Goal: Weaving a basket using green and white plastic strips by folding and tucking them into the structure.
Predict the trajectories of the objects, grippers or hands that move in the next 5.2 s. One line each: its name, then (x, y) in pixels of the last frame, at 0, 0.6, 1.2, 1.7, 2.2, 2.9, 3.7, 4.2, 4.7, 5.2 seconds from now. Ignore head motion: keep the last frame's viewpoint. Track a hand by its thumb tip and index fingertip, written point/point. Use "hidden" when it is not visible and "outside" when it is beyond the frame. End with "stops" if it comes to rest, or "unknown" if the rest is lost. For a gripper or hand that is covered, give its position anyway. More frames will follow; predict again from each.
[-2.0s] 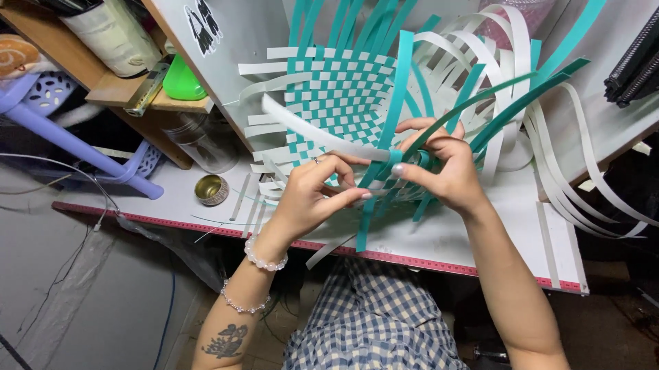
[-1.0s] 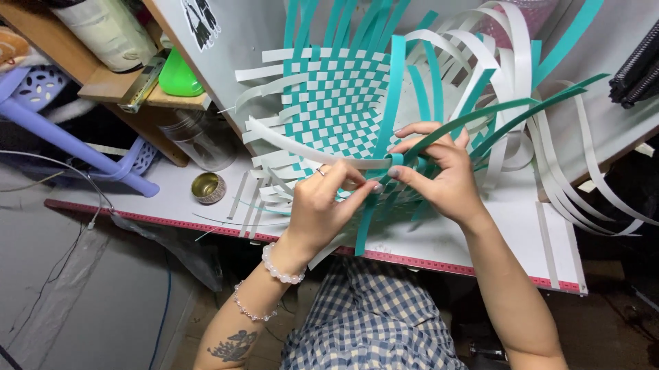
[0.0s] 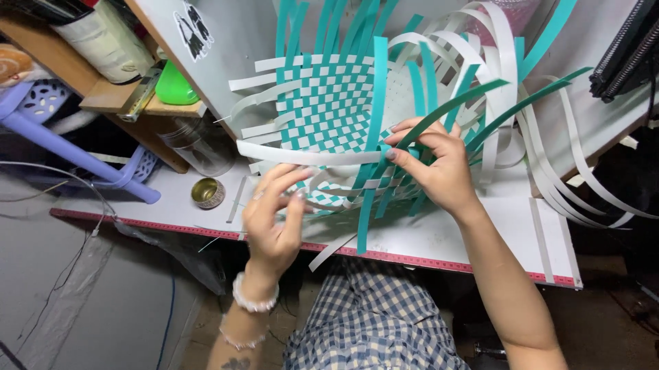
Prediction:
green and white woven basket: (366, 131) (360, 132) (360, 130) (356, 131) (351, 129) (352, 133) (353, 131) (347, 129) stops
left hand: (297, 192)/(310, 178) (357, 191)/(301, 147) (335, 178)/(286, 158) (363, 185)/(339, 168) (353, 187)/(343, 187) (334, 177)/(317, 177) (315, 189)/(296, 177) (325, 181)/(277, 168) (350, 194)/(299, 139) (351, 184)/(341, 184)
right hand: (388, 152)/(389, 144) (392, 157)/(397, 143) (385, 170)/(388, 157) (381, 171)/(385, 163) (376, 170)/(380, 160) (363, 182)/(369, 172) (364, 173)/(377, 165) (366, 170)/(383, 164) (368, 174)/(385, 166) (354, 182)/(373, 173)

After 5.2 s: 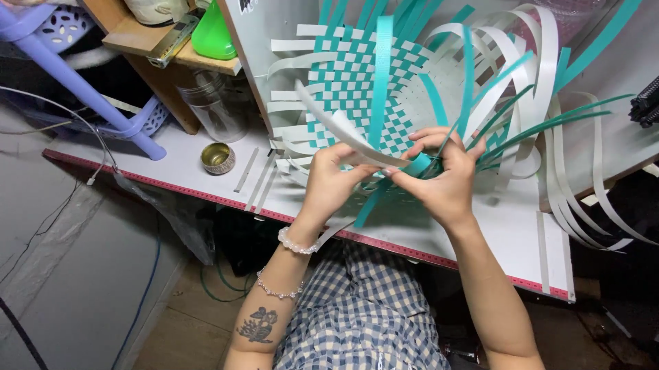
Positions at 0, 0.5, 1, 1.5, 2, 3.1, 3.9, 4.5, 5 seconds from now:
green and white woven basket: (393, 111) (396, 113) (396, 111) (396, 110) (391, 110) (383, 113) (406, 110) (420, 108) (407, 113)
left hand: (384, 168)/(375, 166) (364, 163)/(372, 154) (386, 171)/(384, 151) (380, 178)/(374, 190) (378, 154)/(343, 110) (333, 163)/(308, 126) (368, 137)/(374, 116) (436, 104)/(413, 94) (429, 113)/(410, 119)
right hand: (389, 165)/(413, 158) (383, 163)/(409, 157) (387, 168)/(406, 156) (394, 157)/(414, 156) (410, 160)/(408, 145) (419, 140)/(441, 131) (523, 94)/(528, 84) (526, 103)/(532, 94) (512, 104)/(521, 107)

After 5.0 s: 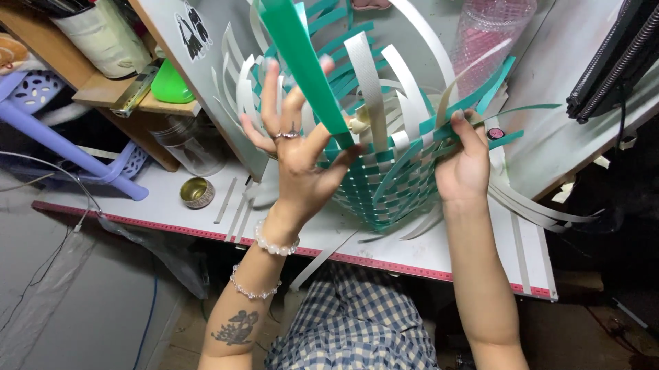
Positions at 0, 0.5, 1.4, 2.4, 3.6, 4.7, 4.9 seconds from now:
green and white woven basket: (362, 134) (356, 134) (342, 135) (337, 133) (340, 138) stops
left hand: (365, 136)/(348, 143) (339, 141)/(345, 134) (405, 140)/(395, 105) (374, 109)/(358, 55) (407, 174)/(383, 128) (400, 145)/(386, 156) (397, 148)/(383, 158)
right hand: (456, 115)/(466, 117) (447, 117)/(456, 112) (434, 137)/(447, 132) (428, 147)/(440, 128) (421, 146)/(439, 129) (417, 149)/(435, 133) (418, 149)/(435, 133)

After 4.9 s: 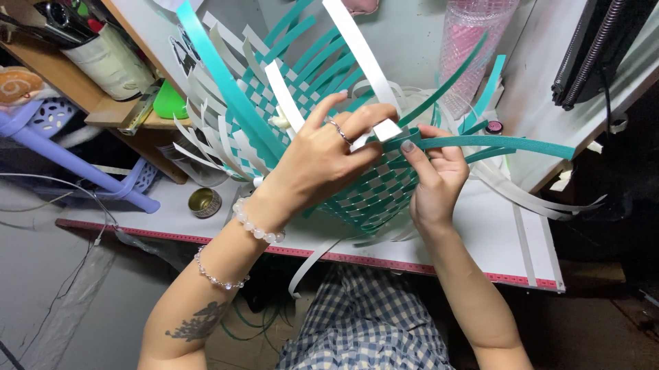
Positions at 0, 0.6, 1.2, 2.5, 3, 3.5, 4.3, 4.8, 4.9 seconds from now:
left hand: (379, 142)/(367, 152) (382, 157)/(384, 149) (371, 150)/(347, 158) (365, 150)/(358, 145) (365, 151)/(370, 148) (369, 157)/(359, 156) (367, 155)/(350, 158) (350, 161)/(339, 164) (366, 156)/(353, 164)
right hand: (406, 143)/(422, 126) (404, 144)/(417, 128) (402, 145)/(417, 128) (397, 147)/(413, 132) (394, 145)/(407, 130) stops

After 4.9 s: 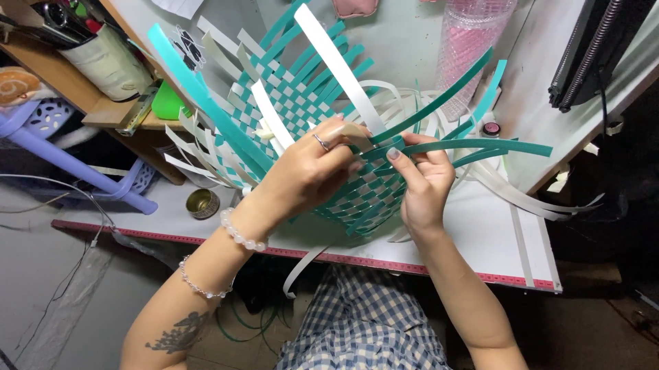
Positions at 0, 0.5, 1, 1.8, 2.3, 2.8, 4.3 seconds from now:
green and white woven basket: (317, 142) (316, 143) (315, 145) (326, 140) (324, 142) (323, 143) (298, 151)
left hand: (366, 158)/(353, 166) (364, 164)/(351, 173) (355, 176)/(346, 178) (364, 177)/(371, 150) (358, 167)/(369, 148) (354, 168)/(366, 145) (334, 175)/(332, 174)
right hand: (391, 150)/(403, 135) (389, 151)/(400, 138) (389, 152)/(400, 137) (393, 153)/(405, 137) (392, 155)/(405, 140) (392, 157)/(406, 142) (364, 177)/(381, 158)

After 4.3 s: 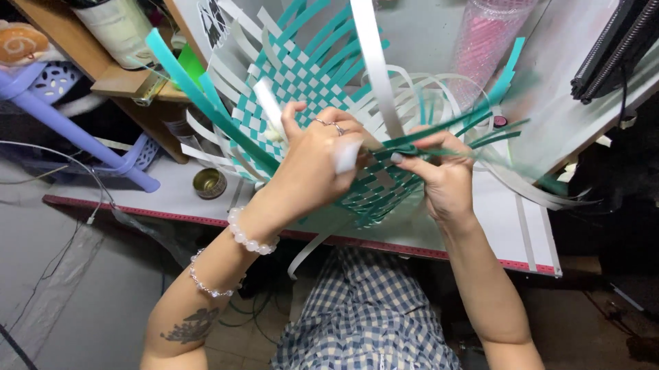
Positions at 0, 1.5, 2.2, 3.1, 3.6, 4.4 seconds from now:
green and white woven basket: (327, 132) (323, 144) (318, 145) (355, 144) (356, 137) (374, 125)
left hand: (365, 156)/(363, 155) (351, 164)/(354, 160) (351, 152)/(303, 172) (437, 136)/(432, 113) (303, 229)/(266, 192) (364, 217)/(327, 194)
right hand: (390, 160)/(408, 142) (398, 158)/(386, 141) (357, 179)/(378, 169) (426, 212)/(448, 199) (374, 230)/(440, 184) (387, 210)/(409, 189)

